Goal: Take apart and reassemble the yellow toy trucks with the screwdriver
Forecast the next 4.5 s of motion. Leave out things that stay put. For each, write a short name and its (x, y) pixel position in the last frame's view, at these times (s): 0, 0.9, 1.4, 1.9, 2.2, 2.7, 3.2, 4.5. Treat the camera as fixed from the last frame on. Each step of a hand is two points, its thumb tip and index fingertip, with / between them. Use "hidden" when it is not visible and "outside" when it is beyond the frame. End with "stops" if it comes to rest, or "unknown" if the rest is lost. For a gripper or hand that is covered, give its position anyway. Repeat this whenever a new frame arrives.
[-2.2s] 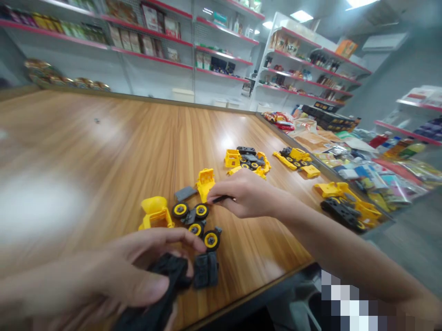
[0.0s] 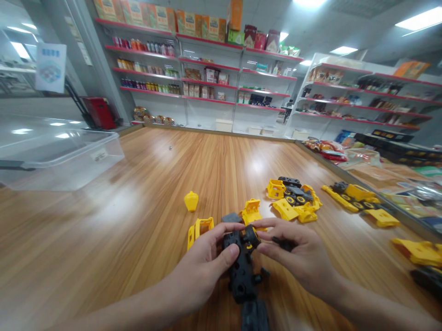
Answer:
black truck chassis: (240, 267) (227, 275) (228, 274) (229, 273) (229, 272) (230, 274) (231, 274) (231, 266)
black screwdriver: (282, 244) (276, 254) (276, 258) stops
black wheel with yellow hub: (251, 236) (245, 250) (247, 249) (246, 249) (245, 247) (246, 250) (246, 252) (248, 254)
left hand: (242, 245)/(247, 230) (248, 248)/(248, 241) (245, 246)/(248, 238) (246, 253)/(248, 238) (245, 250)/(248, 235) (246, 262)/(248, 237) (243, 265)/(249, 239) (238, 272)/(251, 246)
right hand: (260, 245)/(258, 242) (260, 255)/(260, 263) (262, 257)/(256, 262) (260, 252)/(252, 254) (261, 250)/(251, 248) (263, 255)/(260, 261) (261, 259)/(260, 261) (260, 255)/(267, 269)

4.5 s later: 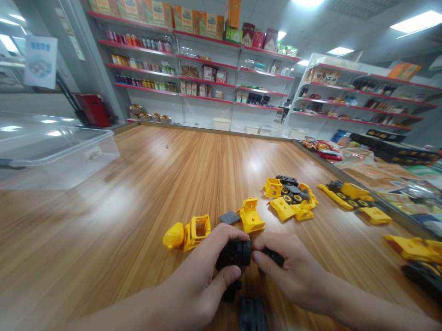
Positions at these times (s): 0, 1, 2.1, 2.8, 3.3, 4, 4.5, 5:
black truck chassis: (229, 265) (220, 288) (222, 229) (224, 235) (226, 237) (227, 238) stops
black screwdriver: (271, 256) hidden (262, 266) (279, 242) (276, 250) (279, 248) (275, 250) (273, 252)
black wheel with yellow hub: hidden (238, 264) (248, 258) (252, 235) (248, 245) (248, 249) (246, 252) (247, 255)
left hand: (236, 271)/(249, 244) (230, 235)/(230, 246) (237, 243)/(239, 232) (243, 251)/(242, 238) (245, 258)/(240, 242) (241, 256)/(242, 240) (237, 259)/(241, 240) (241, 261)/(237, 245)
right hand: (257, 254)/(264, 267) (251, 275)/(241, 270) (252, 267)/(249, 269) (258, 243)/(258, 241) (256, 257)/(258, 252) (266, 251)/(259, 250) (267, 252)/(256, 252) (265, 257)/(257, 255)

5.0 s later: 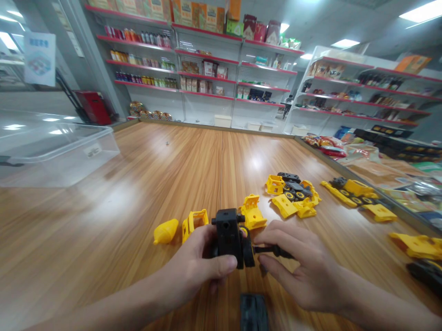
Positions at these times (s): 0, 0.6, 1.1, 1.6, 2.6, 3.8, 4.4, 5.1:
black truck chassis: (229, 238) (232, 241) (233, 240) (236, 247) (226, 268) (227, 263) (228, 269) (220, 274)
black screwdriver: (275, 250) (276, 258) (275, 258) (274, 261) (261, 248) (276, 239) (284, 243) (281, 260)
black wheel with yellow hub: hidden hidden hidden hidden (206, 281) (210, 280) (211, 292) (201, 291)
black wheel with yellow hub: (248, 253) (250, 255) (249, 256) (249, 260) (239, 300) (248, 268) (251, 278) (238, 290)
black wheel with yellow hub: hidden hidden hidden hidden (250, 247) (248, 234) (254, 234) (247, 247)
left hand: (242, 259)/(238, 242) (245, 262)/(239, 246) (242, 262)/(236, 243) (241, 271)/(247, 242) (242, 244)/(243, 245) (235, 237)/(239, 230) (236, 242)/(251, 230) (233, 252)/(247, 239)
right hand: (267, 254)/(259, 253) (265, 258)/(268, 271) (265, 263)/(263, 263) (260, 259)/(264, 276) (258, 251)/(251, 250) (255, 240)/(248, 231) (263, 244)/(260, 232) (260, 260)/(253, 249)

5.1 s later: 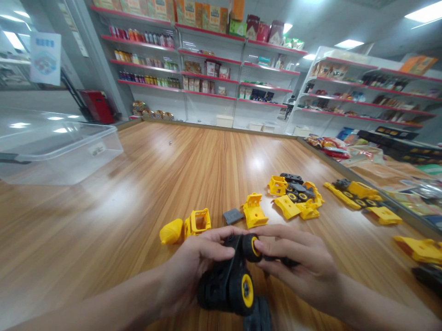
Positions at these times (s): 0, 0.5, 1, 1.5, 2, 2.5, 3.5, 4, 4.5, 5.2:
black truck chassis: (224, 274) (222, 277) (224, 275) (229, 269) (230, 268) (230, 269) (230, 267) (231, 235) (238, 235) (225, 241)
black screwdriver: (285, 261) (280, 254) (275, 254) (276, 257) (273, 259) (274, 262) (274, 260) hidden hidden hidden
black wheel with yellow hub: (205, 291) (203, 295) hidden hidden hidden hidden hidden (225, 261) (229, 265) (216, 266)
black wheel with yellow hub: (242, 291) (240, 294) (241, 300) (244, 297) (243, 297) (242, 299) (237, 300) (252, 236) (262, 244) hidden
black wheel with yellow hub: (252, 247) (248, 249) (247, 252) (247, 248) (248, 250) (249, 251) (250, 252) (234, 207) (242, 209) hidden
left hand: (237, 253)/(251, 239) (251, 248)/(253, 243) (250, 256)/(251, 246) (251, 259)/(249, 243) (251, 260)/(250, 244) (252, 264)/(251, 247) (249, 267)/(253, 249) (229, 230)/(234, 207) (233, 228)/(246, 220) (235, 219)/(242, 234)
right hand: (264, 261)/(257, 250) (269, 255)/(260, 254) (268, 254)/(257, 252) (264, 257)/(260, 258) (263, 260)/(258, 260) (262, 261)/(266, 273) (255, 259)/(273, 282) (262, 247)/(244, 245) (268, 254)/(250, 249) (257, 247)/(251, 249)

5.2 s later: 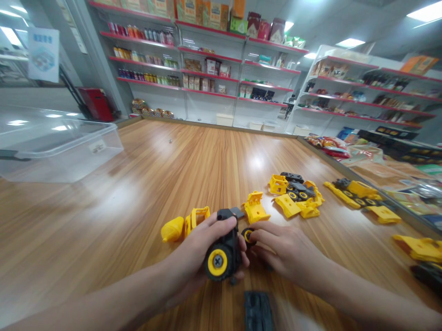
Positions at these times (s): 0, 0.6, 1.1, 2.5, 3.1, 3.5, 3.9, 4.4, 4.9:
black truck chassis: (227, 239) (237, 245) (241, 256) (238, 264) stops
black screwdriver: hidden (293, 240) (290, 238) (290, 246) (282, 244) (282, 247) stops
black wheel with yellow hub: (218, 263) (232, 268) (262, 265) (257, 282) (255, 282) (254, 282) (253, 285) stops
black wheel with yellow hub: hidden hidden (226, 274) (219, 279) (215, 280) (216, 280) (216, 281) (216, 284) (216, 286)
black wheel with yellow hub: (248, 236) (261, 222) (259, 225) (255, 239) stops
left hand: (236, 217)/(243, 232) (233, 219)/(250, 230) (248, 234)/(248, 229) (248, 241)/(246, 235) stops
right hand: (258, 245)/(252, 247) (270, 236)/(265, 225) (268, 235)/(264, 222) (274, 245)/(269, 240) (271, 245)/(264, 243) (266, 246)/(262, 248) (265, 247)/(270, 260) (268, 252)/(270, 261) (269, 250)/(263, 252)

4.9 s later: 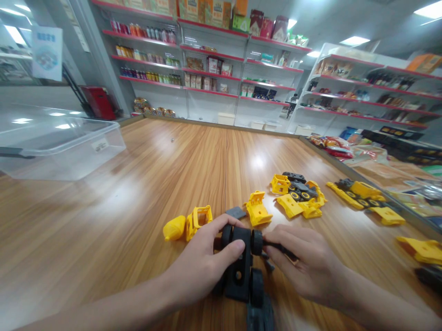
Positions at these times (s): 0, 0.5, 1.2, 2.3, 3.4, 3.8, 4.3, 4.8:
black truck chassis: (240, 264) (239, 266) (241, 267) (241, 267) (254, 238) (241, 241) (221, 208) (207, 283)
black screwdriver: (282, 250) (284, 254) (286, 256) (286, 254) (291, 240) (288, 247) hidden hidden
black wheel with yellow hub: (257, 287) (255, 289) (255, 291) (255, 291) (271, 226) (268, 229) (236, 188) (228, 255)
black wheel with yellow hub: (218, 286) hidden hidden hidden hidden hidden (206, 193) hidden
black wheel with yellow hub: (227, 235) (228, 237) (229, 239) (230, 242) hidden hidden (208, 229) (189, 320)
black wheel with yellow hub: (257, 243) (257, 246) (260, 248) (261, 250) (243, 238) (246, 270) (242, 221) (231, 302)
dark grey ribbed truck part: (261, 315) (261, 315) (261, 315) (261, 315) (261, 315) (261, 315) (258, 309) (263, 297)
left hand: (249, 242)/(247, 237) (248, 244)/(249, 238) (245, 249)/(249, 237) (247, 254)/(251, 239) (244, 230)/(257, 220) (245, 232)/(261, 227) (226, 205)/(230, 201) (233, 270)/(236, 267)
right hand: (271, 250)/(265, 253) (271, 253)/(269, 259) (267, 255)/(273, 270) (266, 256)/(277, 277) (271, 238)/(264, 228) (265, 257)/(261, 238) outside/(258, 301) (277, 321)/(264, 290)

